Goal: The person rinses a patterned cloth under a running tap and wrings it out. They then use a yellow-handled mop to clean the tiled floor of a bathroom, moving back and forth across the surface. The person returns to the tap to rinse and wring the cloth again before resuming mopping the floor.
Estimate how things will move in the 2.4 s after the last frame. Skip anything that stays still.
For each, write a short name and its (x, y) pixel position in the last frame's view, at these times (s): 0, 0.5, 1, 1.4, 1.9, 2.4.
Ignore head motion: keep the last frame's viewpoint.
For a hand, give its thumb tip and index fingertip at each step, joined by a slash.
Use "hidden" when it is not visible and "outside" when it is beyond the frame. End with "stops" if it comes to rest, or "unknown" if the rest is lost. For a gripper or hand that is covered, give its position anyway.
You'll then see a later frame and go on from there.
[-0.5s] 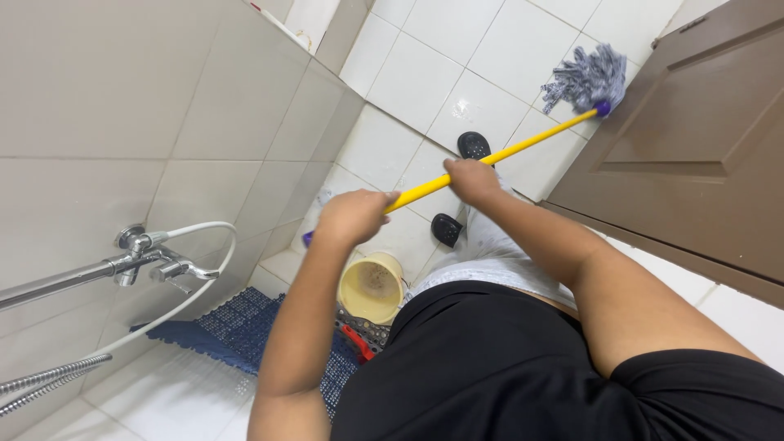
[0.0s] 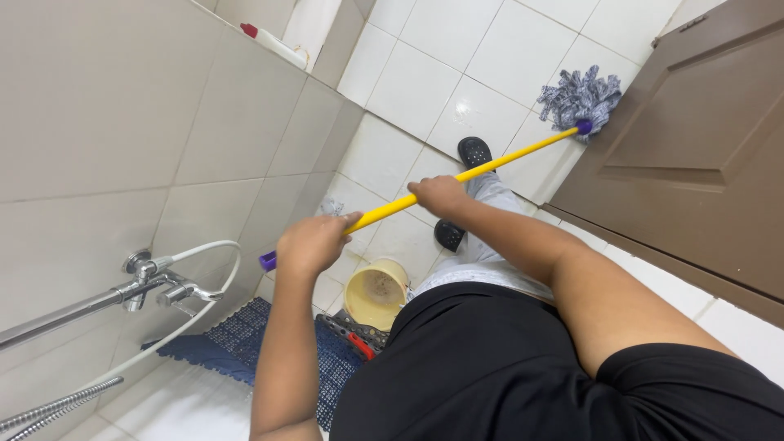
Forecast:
yellow-handled string mop: (475, 172) (510, 154) (398, 161) (320, 206) (340, 210) (398, 227)
left hand: (345, 237)/(358, 214) (396, 225)/(411, 204) (338, 301)/(335, 272) (283, 370)/(280, 331) (239, 352)/(244, 318) (251, 316)/(265, 282)
right hand: (421, 198)/(417, 194) (466, 182)/(461, 181) (382, 212)/(376, 210) (323, 252)/(315, 254) (312, 252)/(309, 245) (354, 249)/(351, 246)

